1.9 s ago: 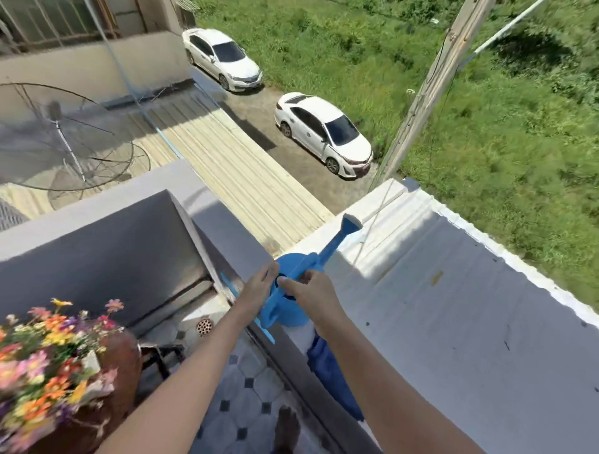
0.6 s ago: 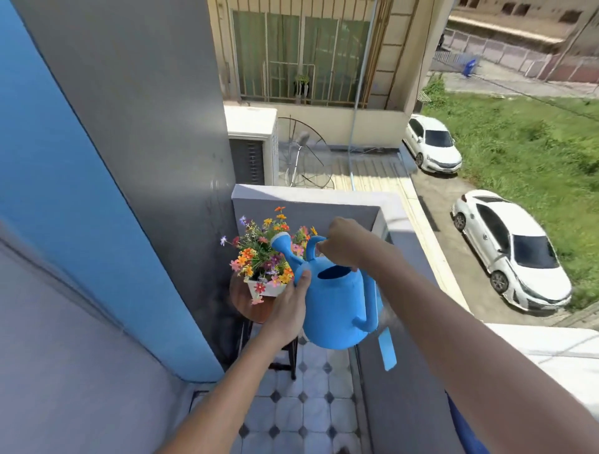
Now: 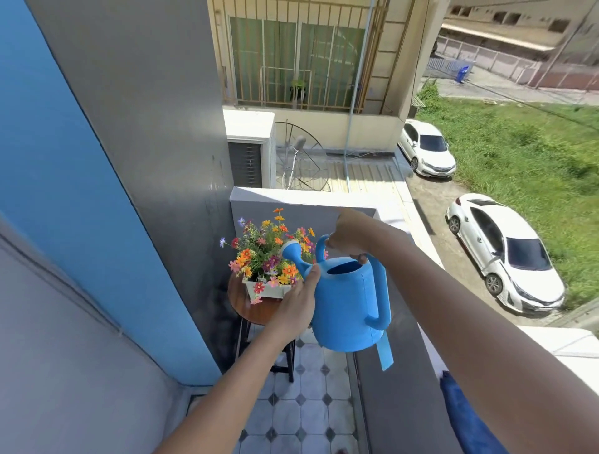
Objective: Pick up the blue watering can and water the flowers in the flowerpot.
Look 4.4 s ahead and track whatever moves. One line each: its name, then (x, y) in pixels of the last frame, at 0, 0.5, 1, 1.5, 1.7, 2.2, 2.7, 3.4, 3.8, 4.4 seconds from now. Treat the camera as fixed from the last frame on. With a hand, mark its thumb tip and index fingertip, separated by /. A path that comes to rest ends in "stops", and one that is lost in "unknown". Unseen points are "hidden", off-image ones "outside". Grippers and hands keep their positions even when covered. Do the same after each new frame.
blue watering can: (344, 302) (373, 310) (334, 313) (334, 303) (346, 304) (351, 309) (365, 308) (417, 284) (447, 294) (446, 302)
left hand: (321, 261)/(338, 267) (347, 267)/(363, 277) (302, 275)/(320, 280) (308, 258)/(326, 271) (321, 260)/(340, 276) (322, 270)/(340, 277) (351, 271)/(357, 279) (427, 259)/(421, 270) (458, 264)/(447, 281) (460, 267)/(456, 268)
right hand: (336, 238)/(348, 243) (360, 243)/(376, 256) (316, 250)/(329, 257) (329, 239)/(337, 251) (343, 238)/(349, 254) (338, 245)/(351, 250) (372, 253)/(380, 262) (443, 259)/(439, 271) (466, 273)/(455, 276) (484, 291)/(479, 290)

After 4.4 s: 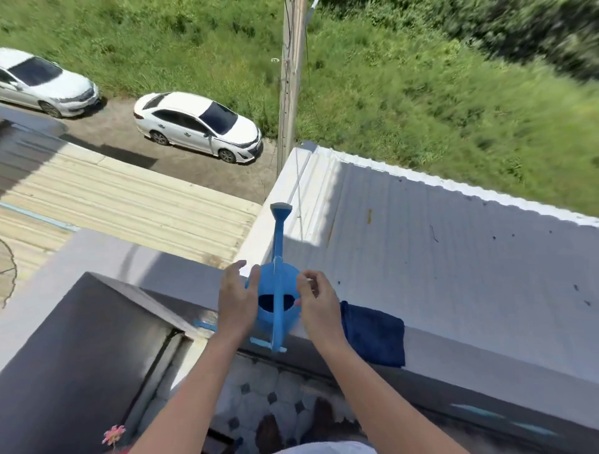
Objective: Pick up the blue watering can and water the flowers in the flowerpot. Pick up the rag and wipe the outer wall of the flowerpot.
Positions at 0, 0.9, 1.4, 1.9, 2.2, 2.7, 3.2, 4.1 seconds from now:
dark blue rag: (373, 334) (364, 329) (311, 370) outside outside outside (153, 442) outside
white flowerpot with colorful flowers: (114, 440) (114, 440) (114, 440) (114, 440) outside outside outside outside
left hand: (258, 268)/(250, 263) (358, 346)/(366, 328) (311, 398)/(287, 382) outside outside outside outside outside
right hand: (301, 275)/(297, 278) (376, 365)/(374, 330) (320, 378)/(328, 386) outside outside outside outside outside

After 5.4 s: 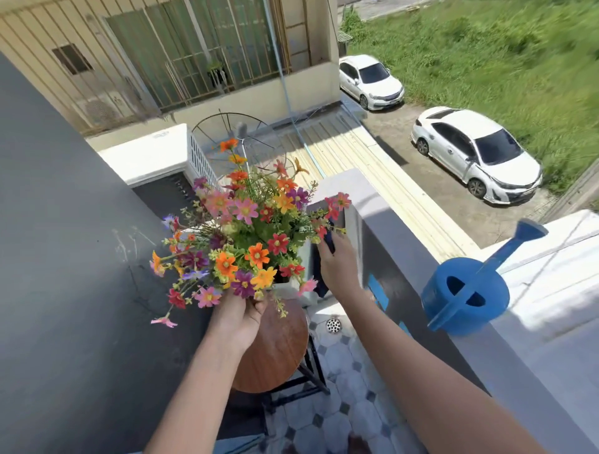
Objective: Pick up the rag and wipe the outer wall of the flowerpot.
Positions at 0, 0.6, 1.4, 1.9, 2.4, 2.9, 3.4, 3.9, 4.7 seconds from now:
dark blue rag: (324, 251) (324, 221) (333, 216) (349, 244) (338, 252) (311, 251) (321, 227) (301, 264) (307, 235)
white flowerpot with colorful flowers: (251, 245) (258, 241) (254, 237) (264, 248) (265, 240) (248, 220) (243, 234) (225, 226) (215, 224)
left hand: (251, 286)/(252, 279) (262, 287)/(266, 281) (252, 284)/(258, 280) unknown
right hand: (322, 239)/(323, 252) (327, 215)/(318, 219) (329, 209)/(334, 232) (315, 213)/(323, 215) (312, 217)/(331, 234) (299, 221)/(322, 234) (324, 201)/(328, 222) (294, 270)/(294, 278) (292, 249)/(293, 254)

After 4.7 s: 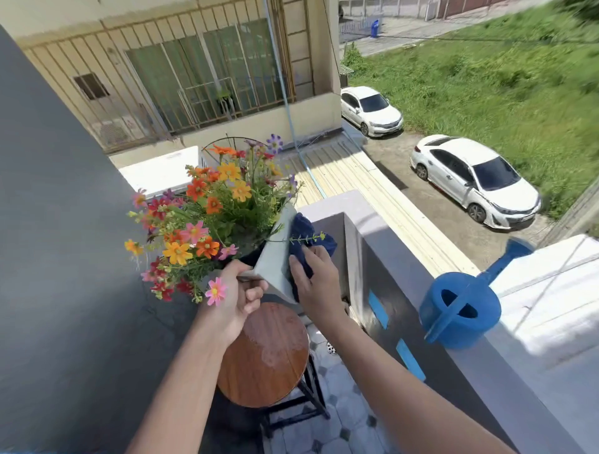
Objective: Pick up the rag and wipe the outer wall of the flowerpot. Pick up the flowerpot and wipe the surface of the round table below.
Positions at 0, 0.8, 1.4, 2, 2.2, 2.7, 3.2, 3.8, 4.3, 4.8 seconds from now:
dark blue rag: (308, 245) (311, 201) (334, 232) (313, 295) (299, 292) (270, 302) (235, 364) (239, 378) (284, 313) (263, 368)
white flowerpot with colorful flowers: (225, 234) (261, 252) (257, 241) (239, 267) (220, 267) (201, 254) (203, 261) stops
left hand: (252, 270)/(256, 273) (235, 291)/(237, 310) (239, 281)/(241, 294) (223, 303)/(219, 304) (211, 295)/(212, 295) (195, 271)/(198, 268) (195, 276)/(198, 278) (202, 280)/(207, 281) (200, 281)/(206, 282) (199, 276)/(204, 278)
right hand: (294, 258)/(295, 262) (323, 226)/(324, 242) (330, 233)/(329, 251) (299, 270)/(301, 282) (292, 276)/(293, 286) (266, 310)/(273, 313) (231, 384)/(229, 376) (233, 399)/(229, 388) (287, 322)/(287, 313) (263, 392)/(256, 378)

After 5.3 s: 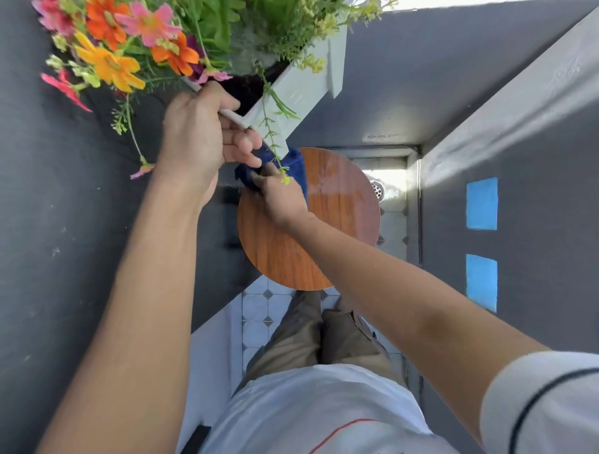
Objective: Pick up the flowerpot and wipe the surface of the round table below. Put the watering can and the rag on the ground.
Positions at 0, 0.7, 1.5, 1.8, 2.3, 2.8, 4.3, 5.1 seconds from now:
blue watering can: outside outside outside outside outside outside (370, 231) (373, 235)
dark blue rag: (278, 172) (338, 189) (379, 306) (404, 335) outside outside (403, 265) (373, 245)
white flowerpot with colorful flowers: (234, 51) (242, 116) (282, 210) (285, 209) (286, 203) (286, 203) hidden hidden
left hand: (230, 105)/(242, 118) (249, 192)/(258, 199) (334, 276)/(351, 276) (351, 286)/(354, 258) (531, 400)/(529, 394) outside (381, 234)/(374, 236) (360, 235)/(363, 241)
right hand: (265, 191)/(258, 181) (315, 213)/(312, 197) (390, 307)/(384, 290) (420, 335)/(421, 317) outside outside (410, 263)/(409, 256) (380, 234)/(381, 233)

